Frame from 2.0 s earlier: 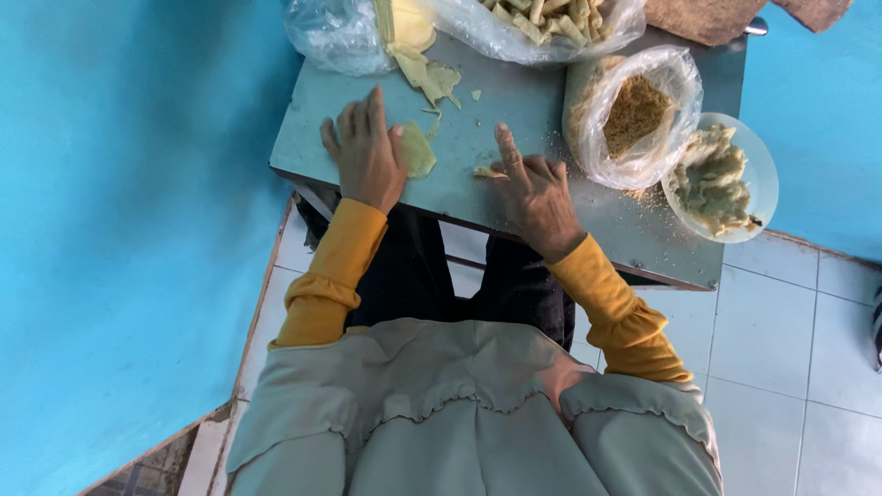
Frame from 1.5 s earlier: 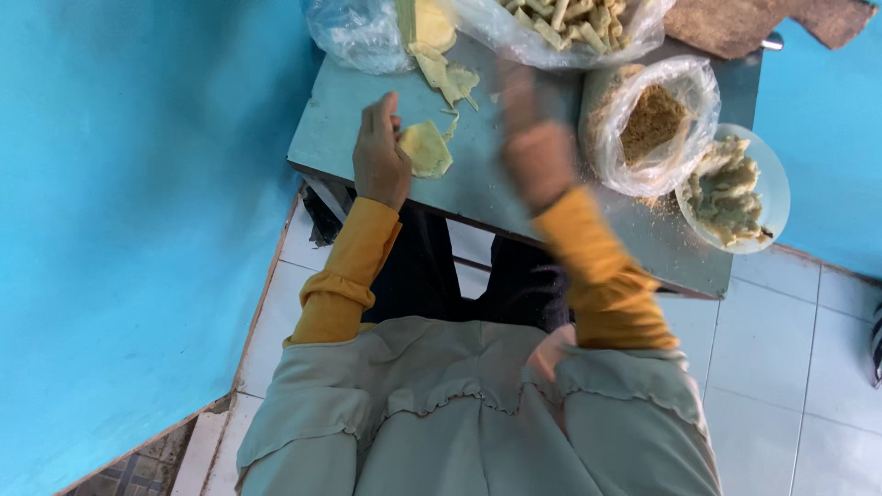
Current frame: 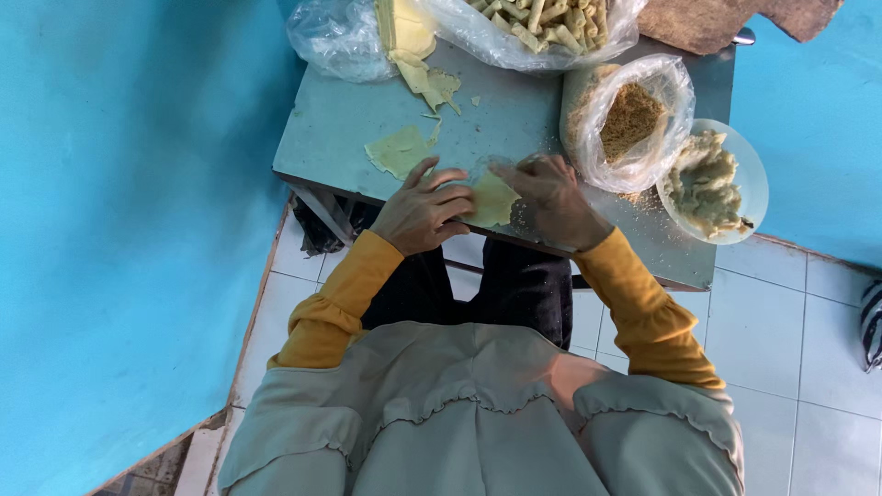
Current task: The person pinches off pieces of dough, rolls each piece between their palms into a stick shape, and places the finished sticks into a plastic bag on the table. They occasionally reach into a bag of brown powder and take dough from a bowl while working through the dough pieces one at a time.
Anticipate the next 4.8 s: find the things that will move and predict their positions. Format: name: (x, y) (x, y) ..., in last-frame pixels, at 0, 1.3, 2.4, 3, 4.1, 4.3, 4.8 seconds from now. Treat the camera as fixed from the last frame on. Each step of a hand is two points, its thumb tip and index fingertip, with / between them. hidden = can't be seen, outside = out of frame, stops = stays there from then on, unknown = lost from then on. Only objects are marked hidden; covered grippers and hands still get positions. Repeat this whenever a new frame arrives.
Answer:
left hand: (467, 235)/(468, 213) (466, 235)/(468, 212) (467, 232)/(451, 201) (463, 222)/(450, 206) (456, 209)/(455, 194) (460, 207)/(458, 195) (478, 223)/(487, 208)
right hand: (530, 194)/(493, 165) (518, 225)/(489, 202) (636, 95)/(653, 77) (503, 218)/(487, 201) (509, 197)/(510, 168) (508, 196)/(508, 167) (509, 201)/(509, 175)

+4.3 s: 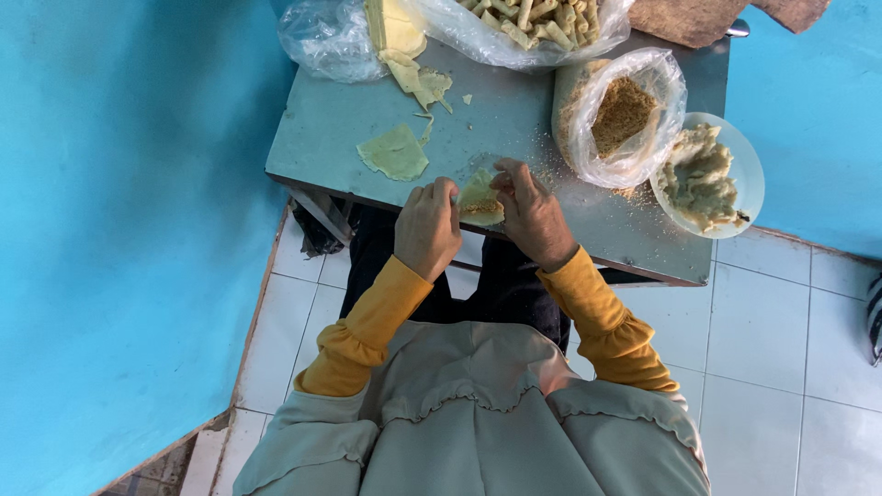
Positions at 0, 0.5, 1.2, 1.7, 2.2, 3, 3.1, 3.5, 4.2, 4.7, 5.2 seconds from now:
thin yellow dough wrapper: (480, 201) (482, 196) (482, 193) (479, 190) (480, 195) (481, 186) (479, 183) (475, 178) (468, 167) hidden hidden
thin yellow dough wrapper: (393, 153) (393, 153) (393, 153) (393, 153) (393, 153) (393, 153) (393, 153) (393, 153) (393, 153) (380, 149) (458, 169)
left hand: (454, 205)/(452, 193) (471, 220)/(480, 205) (475, 204)/(478, 203) (465, 214)/(473, 194) (470, 194)/(470, 186) (461, 199)/(462, 192) (458, 200)/(460, 190) (461, 198)/(462, 183) (383, 122)/(377, 93) (353, 107)/(362, 80) (448, 162)/(452, 150)
right hand: (501, 193)/(500, 164) (502, 197)/(501, 172) (490, 197)/(483, 152) (494, 207)/(490, 169) (487, 193)/(480, 149) (487, 188)/(483, 154) (489, 196)/(482, 157) (486, 200)/(479, 161) (481, 170)/(470, 119) (387, 162)/(373, 113) (486, 159)/(477, 136)

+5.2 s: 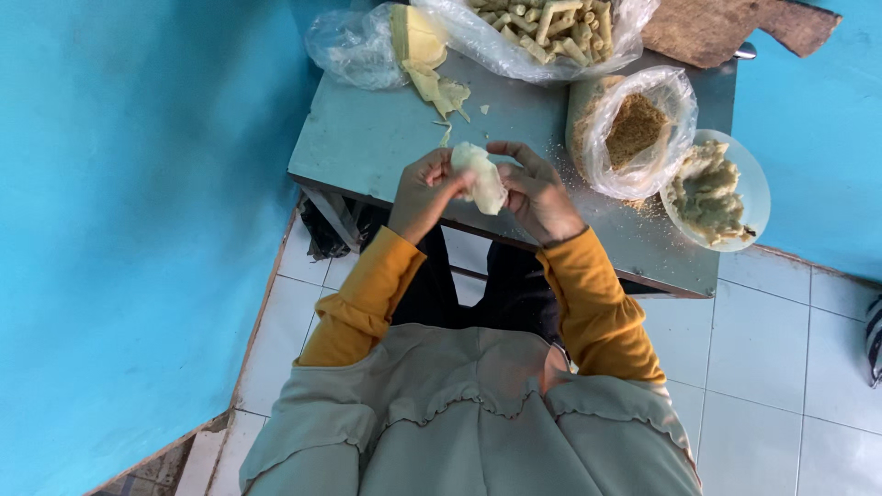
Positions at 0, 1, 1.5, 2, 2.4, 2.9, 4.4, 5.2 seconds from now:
thin yellow dough wrapper: (478, 178) (502, 220) (503, 222) (502, 222) (499, 217) (491, 216) (490, 216) (497, 218)
left hand: (468, 171)/(472, 159) (472, 232)/(476, 229) (463, 234)/(476, 227) (465, 235)/(476, 226) (471, 231)/(477, 224) (467, 231)/(471, 223) stops
right hand: (505, 169)/(495, 147) (571, 227)/(573, 196) (737, 238)/(705, 209) (715, 208)/(696, 199) (566, 217)/(552, 186) (506, 217)/(496, 197) (513, 230)/(495, 201) (606, 121)/(619, 96)

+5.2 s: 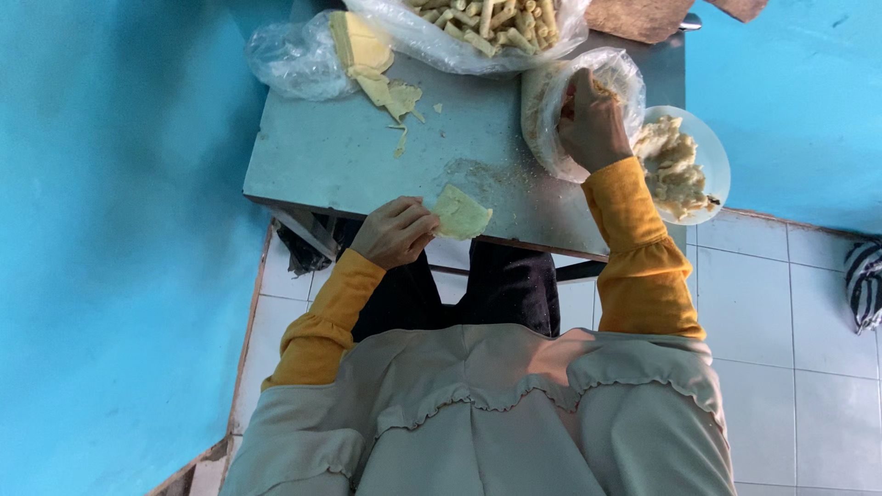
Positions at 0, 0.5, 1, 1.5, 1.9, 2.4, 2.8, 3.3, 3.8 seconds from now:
thin yellow dough wrapper: (460, 214) (458, 211) (443, 201) (456, 210) (449, 208) (445, 199) (447, 201) (447, 205) (450, 211)
left hand: (437, 230)/(435, 223) (437, 235)/(430, 227) (438, 230)/(432, 221) (438, 229)/(434, 222) (444, 234)/(441, 221) (441, 221)/(443, 216) (449, 229)/(446, 216) (447, 208)/(439, 204) (434, 208)/(439, 202)
right hand: (560, 105)/(568, 78) (580, 84)/(606, 59) (447, 223)/(446, 203) (488, 210)/(484, 178) (469, 219)/(459, 182) (451, 218)/(441, 171) (455, 230)/(455, 191) (451, 208)/(440, 169) (463, 208)/(456, 163)

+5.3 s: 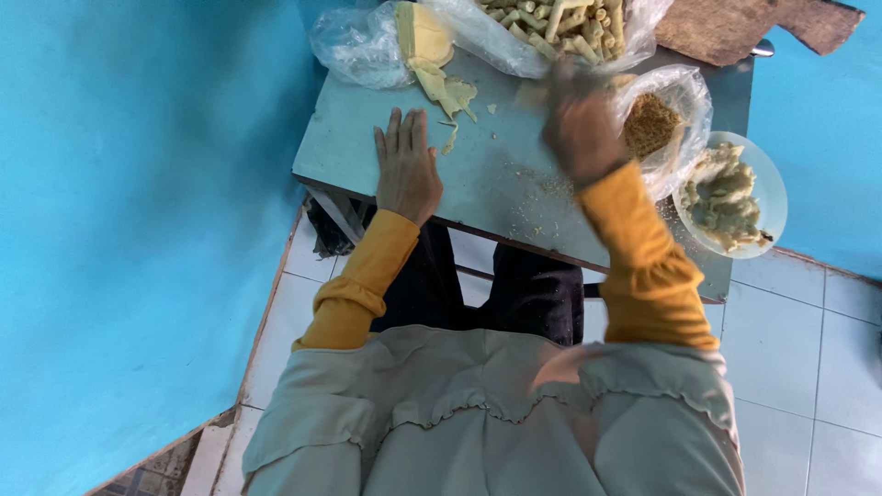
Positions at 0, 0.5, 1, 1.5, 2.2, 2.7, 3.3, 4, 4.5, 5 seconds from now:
stack of yellow dough wrappers: (423, 33) (423, 33) (433, 56) (517, 74) (557, 261) (564, 288) (541, 237) (513, 264) (495, 274) (485, 281)
torn dough wrapper scrap: (430, 80) (430, 80) (430, 80) (430, 80) (456, 93) (443, 63) (436, 73) stops
left hand: (433, 148)/(419, 108) (437, 145)/(423, 103) (431, 80)/(392, 29) (415, 63)/(388, 13) (454, 77)/(433, 40) (445, 37)/(460, 26) (478, 198)/(520, 177) (468, 233)/(493, 191) (449, 225)/(496, 190) (447, 237)/(492, 200)
right hand: (562, 93)/(550, 59) (405, 31)/outside (441, 30)/outside (533, 66)/outside (570, 277)/(597, 233) (579, 301)/(600, 266) (551, 263)/(585, 225) (520, 268)/(526, 240) (507, 286)/(524, 255) (493, 280)/(510, 242)

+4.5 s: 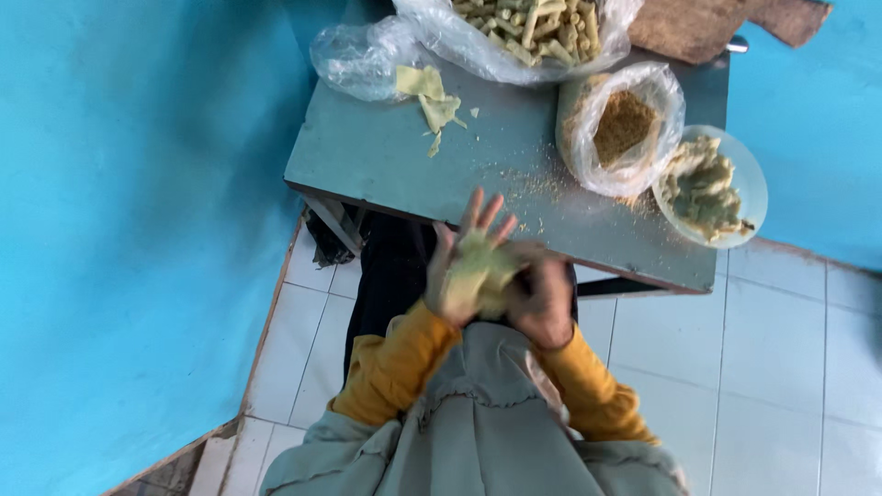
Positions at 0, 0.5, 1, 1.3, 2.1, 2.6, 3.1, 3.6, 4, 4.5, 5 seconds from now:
stack of yellow dough wrappers: (482, 274) (472, 281) (581, 174) (521, 221) (458, 234) (465, 237) (467, 250) (375, 130) (372, 141) stops
left hand: (434, 226)/(480, 192) (432, 238)/(476, 202) (382, 231)/(414, 198) (398, 226)/(416, 212) (431, 236)/(447, 211) (446, 241)/(461, 219) (455, 238)/(460, 225) (391, 143)/(345, 108) (483, 241)/(480, 228) stops
right hand: (495, 285)/(509, 253) (480, 279)/(494, 242) (568, 196)/(599, 153) (550, 208)/(564, 141) (475, 232)/(483, 184) (477, 248)/(484, 206) (522, 225)/(522, 198) (503, 217)/(501, 195) (591, 232)/(596, 199) (682, 254)/(682, 228) (683, 247)/(672, 216)

